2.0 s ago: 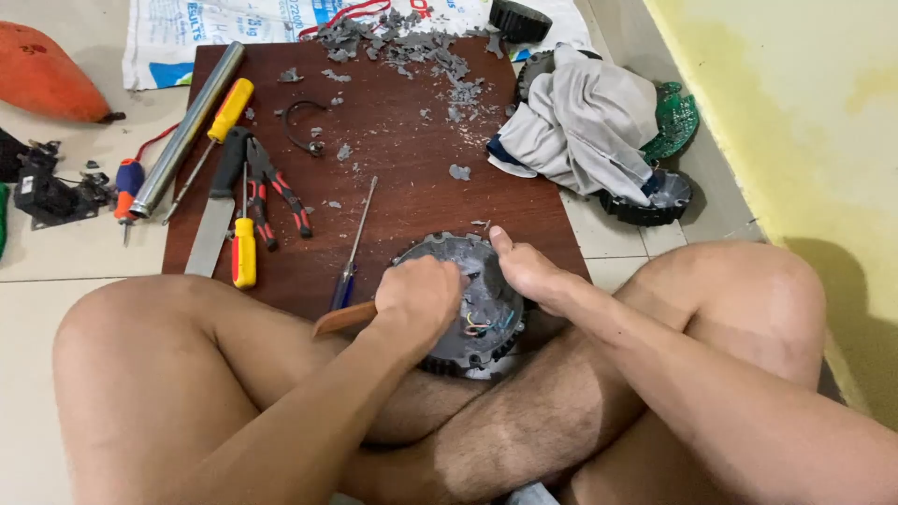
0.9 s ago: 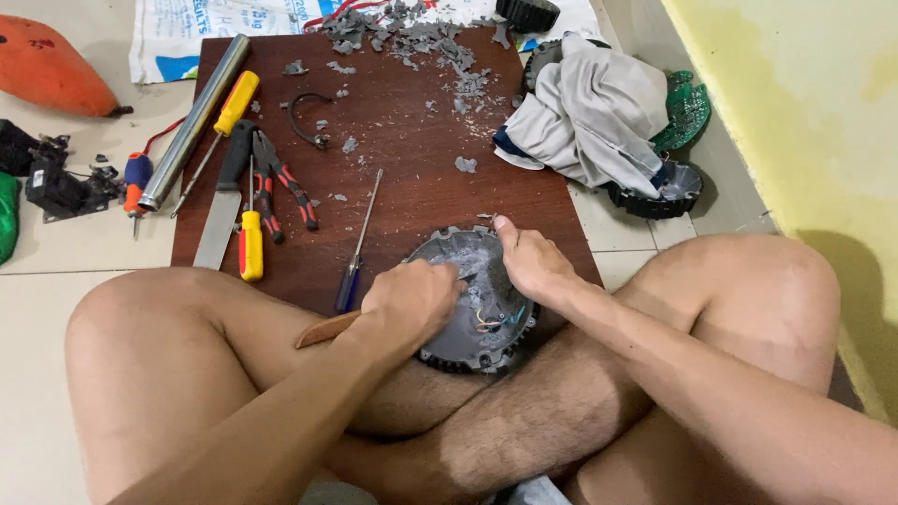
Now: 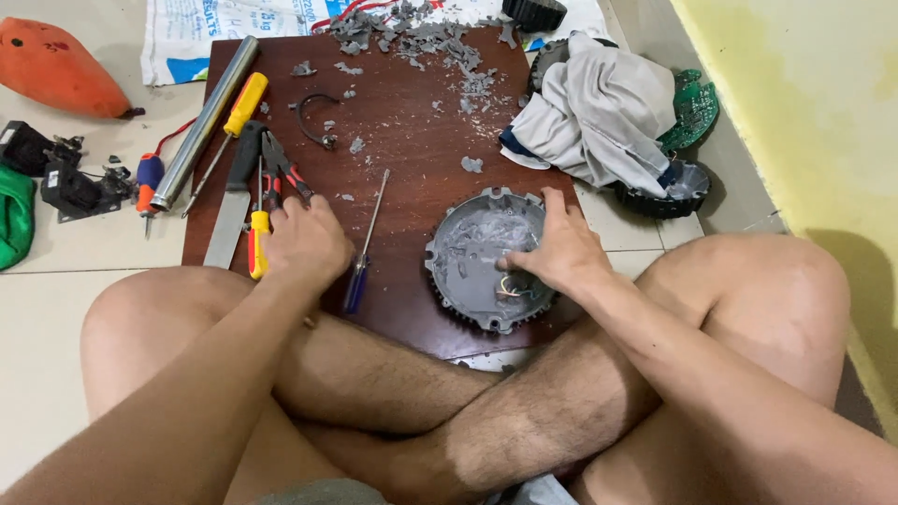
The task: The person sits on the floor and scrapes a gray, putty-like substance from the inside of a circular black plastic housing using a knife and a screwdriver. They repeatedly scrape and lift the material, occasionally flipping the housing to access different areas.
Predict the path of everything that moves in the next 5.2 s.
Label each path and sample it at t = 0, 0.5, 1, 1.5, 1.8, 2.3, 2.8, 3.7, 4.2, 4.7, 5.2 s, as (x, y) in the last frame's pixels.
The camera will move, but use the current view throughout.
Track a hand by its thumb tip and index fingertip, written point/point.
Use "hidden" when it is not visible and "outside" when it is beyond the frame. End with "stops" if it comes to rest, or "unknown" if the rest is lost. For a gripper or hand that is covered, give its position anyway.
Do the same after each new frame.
round black housing with gray putty: (491, 260) (480, 255) (482, 256) (479, 262) stops
wooden-handled knife: (306, 317) (342, 260) stops
long blue-handled screwdriver: (366, 245) (375, 220) (397, 206) (486, 308) (490, 298) (495, 317) (498, 307) (498, 313) (491, 298) (494, 301) (502, 310)
left hand: (326, 228)/(317, 217) (372, 254)/(374, 246) (395, 236)/(397, 233) (469, 363)/(467, 349) (476, 361)/(482, 324) (480, 382)/(481, 346) (495, 368)/(487, 328) (502, 377)/(488, 332) (490, 359)/(480, 310) (494, 358)/(480, 317) (493, 379)/(493, 355)
right hand: (503, 265)/(544, 195) (524, 208)/(553, 220) (523, 194)/(548, 202) (527, 199)/(516, 213) (521, 209)/(519, 213) (523, 206)/(518, 225) (517, 214)/(517, 216) (522, 204)/(521, 218) (516, 214)/(514, 225) (522, 208)/(520, 217) (544, 221)/(534, 238)

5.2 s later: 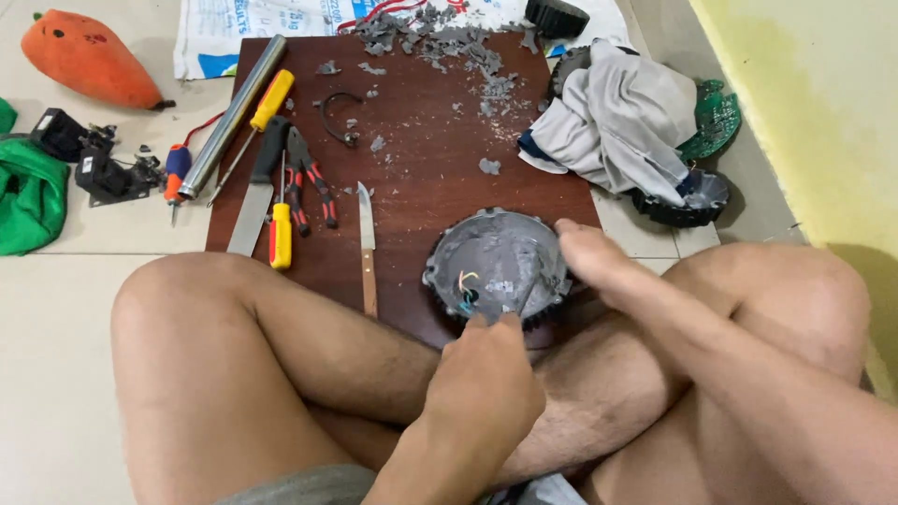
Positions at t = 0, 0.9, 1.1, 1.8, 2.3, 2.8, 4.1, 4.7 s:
round black housing with gray putty: (497, 268) (495, 268) (497, 267) (499, 277) (508, 290) (506, 290) (503, 282) (503, 279)
long blue-handled screwdriver: (522, 304) (520, 294) (527, 307) (525, 305) (527, 346) (535, 361) (542, 340) (544, 340)
left hand: (510, 373)/(511, 350) (515, 344)/(507, 344) (529, 364)/(517, 367) (512, 356)/(504, 367) (506, 410)/(508, 373) (523, 384)/(526, 370) (525, 388)/(522, 384) (528, 369)/(529, 368)
right hand: (565, 223)/(554, 241) (540, 223)/(532, 235) (542, 222)/(529, 236) (553, 230)/(557, 252) (518, 224)/(533, 230) (515, 229)/(534, 239) (524, 224)/(532, 242) (534, 228)/(532, 247)

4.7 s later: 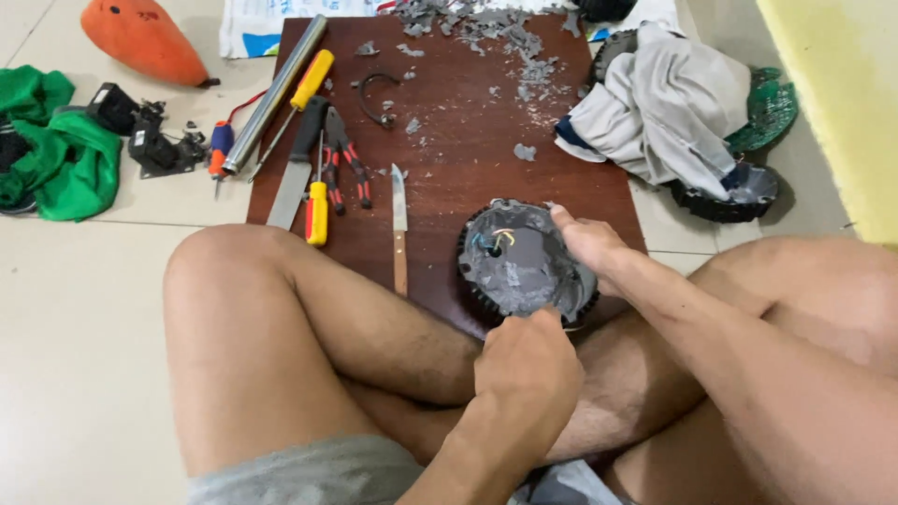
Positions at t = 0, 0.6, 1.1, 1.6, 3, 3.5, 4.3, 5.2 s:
round black housing with gray putty: (526, 264) (527, 266) (533, 266) (539, 271) (555, 258) (549, 254) (550, 242) (554, 224)
long blue-handled screwdriver: (567, 323) (544, 332) (543, 335) (550, 340) (575, 311) (588, 295) (595, 289) (605, 281)
left hand: (549, 350)/(551, 350) (516, 357)/(510, 359) (503, 374)/(507, 373) (528, 364)/(539, 359) (577, 354)/(564, 338) (596, 336)/(578, 335) (591, 335)/(578, 297) (609, 296)/(610, 297)
right hand: (560, 212)/(557, 233) (581, 209)/(609, 210) (547, 201)/(550, 236) (543, 203)/(555, 231) (562, 194)/(589, 200) (567, 192)/(588, 203) (584, 184)/(607, 206) (604, 178)/(615, 212)

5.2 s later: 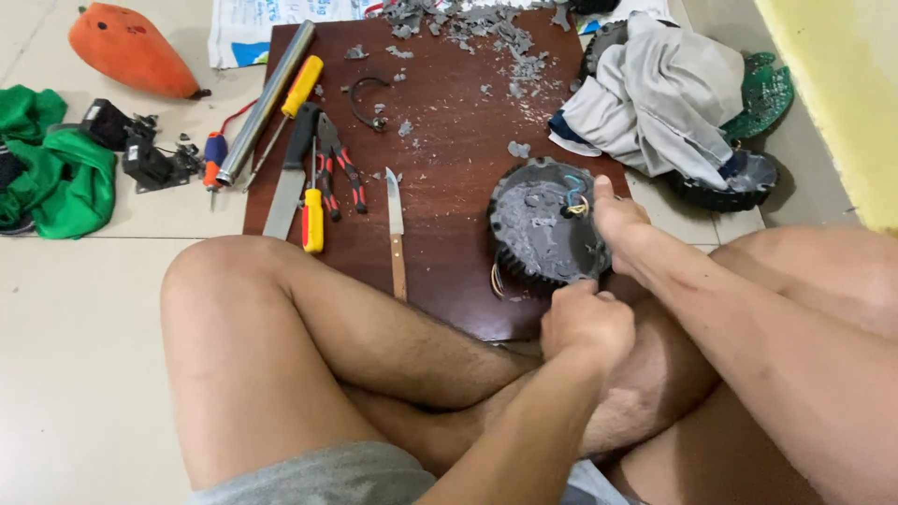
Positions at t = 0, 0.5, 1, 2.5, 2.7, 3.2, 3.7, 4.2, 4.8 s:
long blue-handled screwdriver: (600, 281) (531, 291) (541, 295) (574, 281) (570, 274) (537, 262) (501, 312) (501, 320) (502, 322)
left hand: (604, 296)/(606, 296) (499, 307)/(516, 309) (534, 355)/(529, 353) (576, 337)/(562, 294) (581, 317)/(577, 303) (536, 308)/(533, 310) (483, 336)/(488, 329) (485, 342)/(487, 338) (487, 341)/(488, 340)
right hand: (599, 177)/(611, 212) (581, 171)/(597, 184) (579, 179)/(576, 202) (586, 168)/(602, 181) (579, 166)/(595, 183) (580, 173)/(595, 193) (560, 276)/(590, 248) (570, 270)/(580, 257) (575, 268)/(562, 231)

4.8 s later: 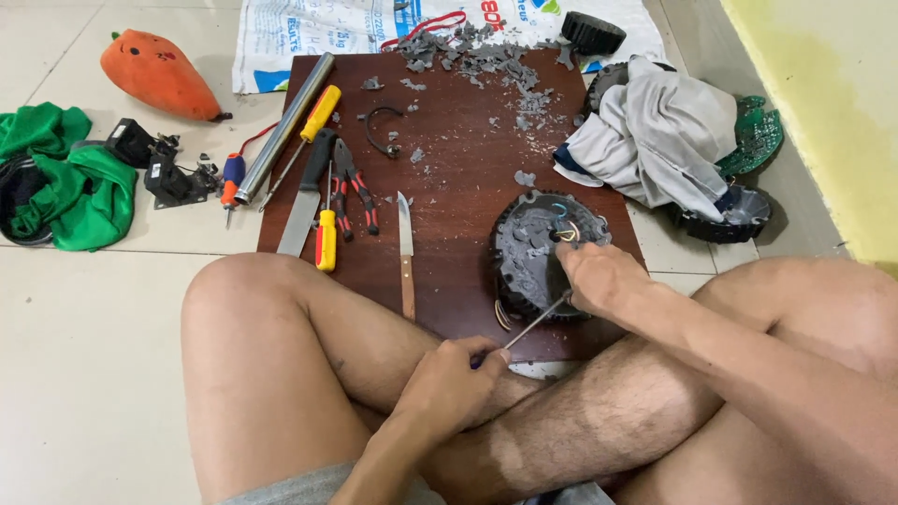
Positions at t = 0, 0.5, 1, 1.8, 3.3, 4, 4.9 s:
round black housing with gray putty: (550, 255) (550, 256) (554, 256) (559, 261) (542, 143) (557, 243) (550, 277)
long blue-handled screwdriver: (514, 341) (510, 335) (510, 335) (472, 315) (479, 322) (475, 307) (467, 295)
left hand: (499, 359)/(499, 358) (495, 355)/(496, 356) (494, 354)/(497, 357) (460, 324)/(484, 321) (468, 330)/(491, 335) (467, 324)/(467, 316) (440, 327)/(447, 330)
right hand: (581, 291)/(569, 255) (581, 292)/(571, 267) (579, 294)/(574, 260) (593, 247)/(589, 247) (589, 165)/(581, 111) (610, 235)/(600, 224) (590, 239)/(593, 220)

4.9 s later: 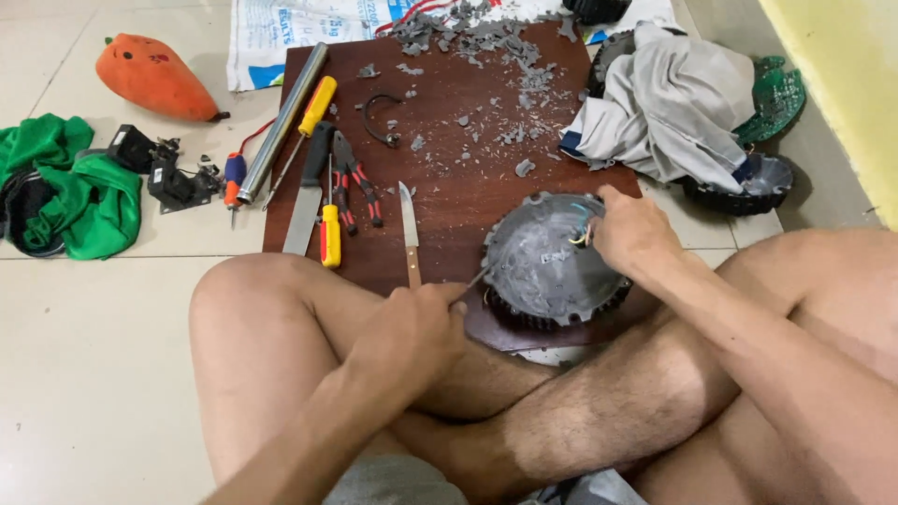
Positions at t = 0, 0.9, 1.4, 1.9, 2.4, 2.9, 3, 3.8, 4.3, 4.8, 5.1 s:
round black housing with gray putty: (557, 261) (546, 302) (550, 299) (544, 305) (545, 300) (547, 302) (552, 301) (555, 248) (546, 250) (543, 277) (543, 289)
wooden-handled knife: (411, 244) (411, 244) (411, 244) (411, 244) (411, 244) (411, 244) (411, 244) (411, 244) (487, 178) (461, 272) (442, 291)
long blue-handled screwdriver: (470, 285) (480, 304) (483, 309) (489, 289) (474, 298) (480, 309) (487, 308) (415, 200) (395, 221) stops
left hand: (443, 318)/(451, 321) (466, 354)/(470, 350) (455, 353)/(460, 340) (458, 322)/(471, 335) (460, 338)/(456, 348) (458, 311)/(453, 336) (464, 320)/(455, 339) (417, 232)/(390, 225) (481, 205)/(483, 201) (514, 257)/(510, 264) (517, 261)/(510, 271)
right hand: (597, 220)/(600, 200) (538, 227)/(540, 239) (538, 227)/(540, 235) (530, 234)/(532, 247) (530, 228)/(535, 247) (528, 229)/(533, 246) (535, 227)/(542, 246) (604, 179)/(610, 199) (595, 177)/(604, 194) (575, 195)/(578, 207) (566, 208)/(565, 220)

